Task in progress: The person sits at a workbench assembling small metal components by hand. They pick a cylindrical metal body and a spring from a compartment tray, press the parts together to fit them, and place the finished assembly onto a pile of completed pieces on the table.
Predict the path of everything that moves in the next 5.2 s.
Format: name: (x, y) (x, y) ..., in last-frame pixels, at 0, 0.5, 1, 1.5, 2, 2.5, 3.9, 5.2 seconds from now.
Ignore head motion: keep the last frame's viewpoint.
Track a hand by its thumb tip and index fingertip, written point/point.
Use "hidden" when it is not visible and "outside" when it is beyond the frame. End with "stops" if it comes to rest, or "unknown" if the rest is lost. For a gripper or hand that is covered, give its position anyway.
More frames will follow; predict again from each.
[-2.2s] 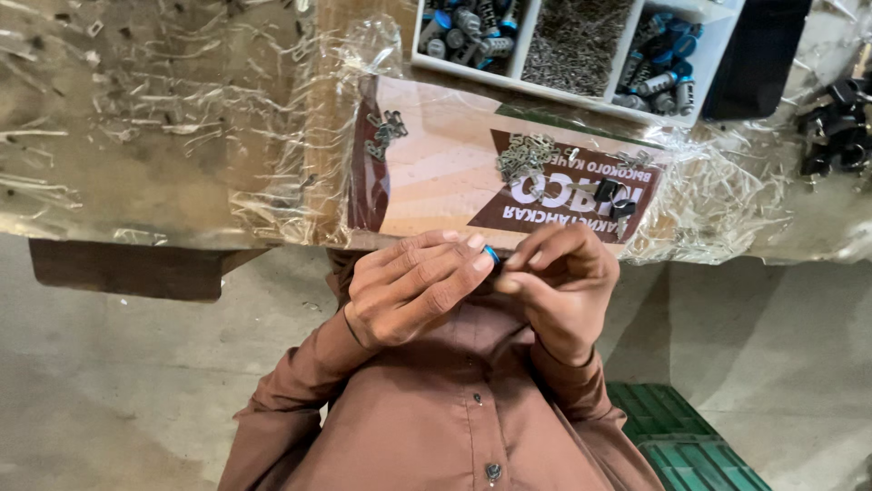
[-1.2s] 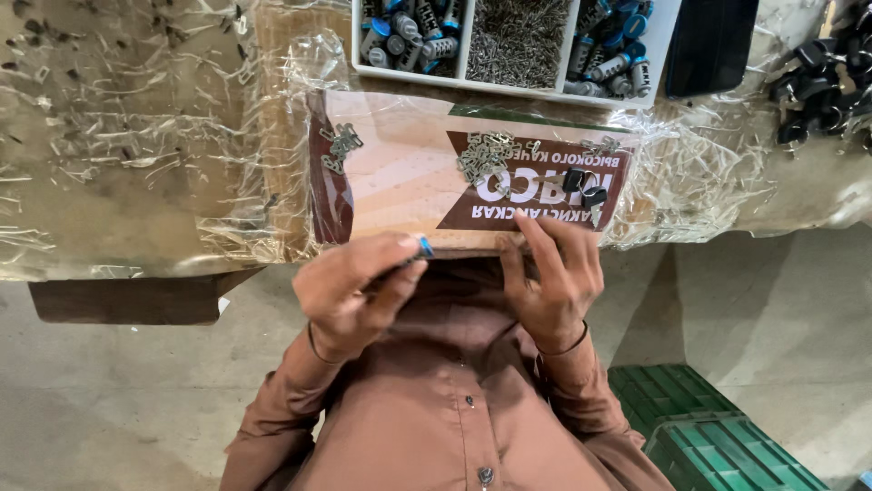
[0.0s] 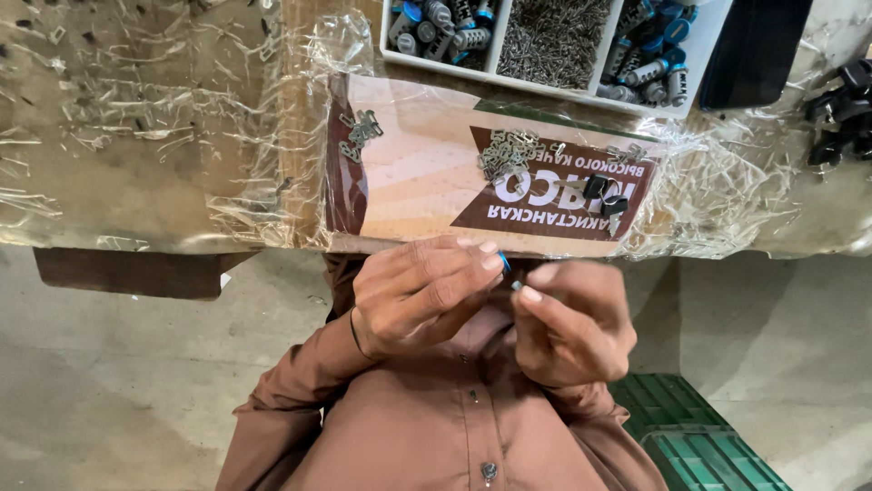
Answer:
grey cylinder with blue end: (499, 261) (509, 261) (510, 247) (492, 244) (498, 262) (479, 261) hidden hidden
black cap with metal strip: (594, 187) (594, 187) (594, 187) (592, 186) (551, 263) (509, 256) hidden hidden
left hand: (486, 275)/(493, 262) (482, 278)/(500, 261) (482, 263)/(505, 245) (483, 256)/(489, 230) (489, 269)/(496, 246) (477, 270)/(465, 245) (472, 274)/(466, 260) (531, 195)/(568, 161)
right hand: (518, 289)/(533, 292) (507, 281)/(541, 297) (509, 271)/(521, 260) (577, 199)/(604, 174) (540, 269)/(553, 252) (501, 265)/(504, 240) (507, 272)/(514, 260) (609, 243)/(628, 239)

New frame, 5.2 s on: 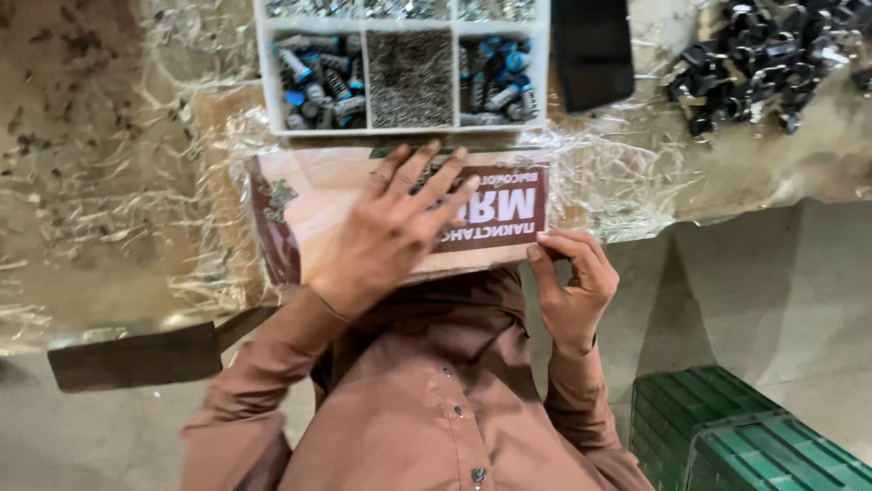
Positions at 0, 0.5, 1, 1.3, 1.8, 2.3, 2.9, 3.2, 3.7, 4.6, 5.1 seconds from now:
black cap with metal strip: hidden hidden hidden hidden hidden hidden hidden hidden (694, 75) (619, 126) (619, 126)
left hand: (448, 216)/(468, 181) (417, 209)/(439, 186) (470, 82)/(495, 52) (487, 6)/outside outside (520, 196)/(523, 176) (474, 221)/(493, 166) (479, 220)/(505, 166) (424, 182)/(421, 151) (532, 103)/(528, 83) (439, 140)/(460, 74)
right hand: (532, 243)/(544, 236) (507, 199)/(521, 176) (519, 204)/(536, 171) (543, 209)/(560, 152) (572, 204)/(573, 150) (578, 218)/(565, 120) (568, 212)/(585, 125) (587, 227)/(604, 139) (679, 68)/(699, 60) (565, 175)/(598, 145) (456, 124)/(458, 110)

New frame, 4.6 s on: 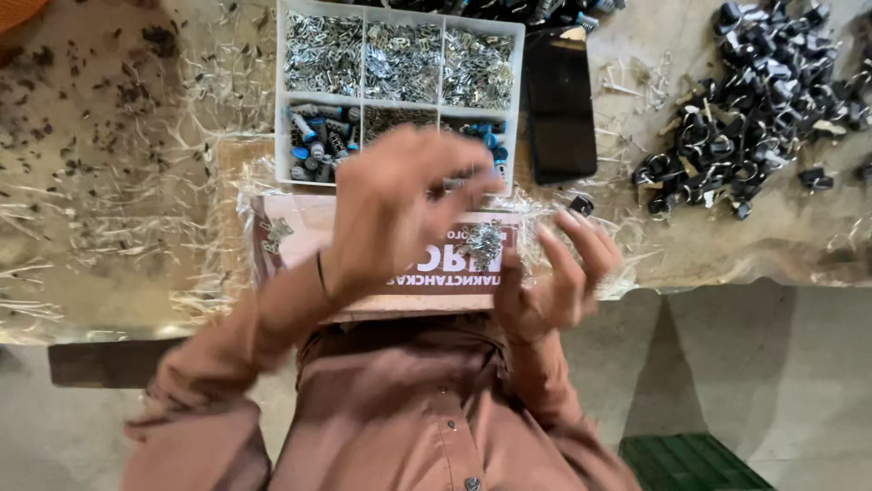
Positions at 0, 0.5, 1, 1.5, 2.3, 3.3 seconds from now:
grey cylinder with blue end: hidden (394, 180) (358, 134) (368, 142) (368, 149) (352, 139)
left hand: (484, 188)/(482, 172) (409, 208)/(423, 163) (368, 151)/(350, 102) (372, 156)/(348, 109) stops
right hand: (511, 248)/(542, 226) (427, 194)/(431, 182) (378, 128)/(383, 107) (385, 141)/(388, 132) (394, 151)/(394, 151) (395, 133)/(395, 119)

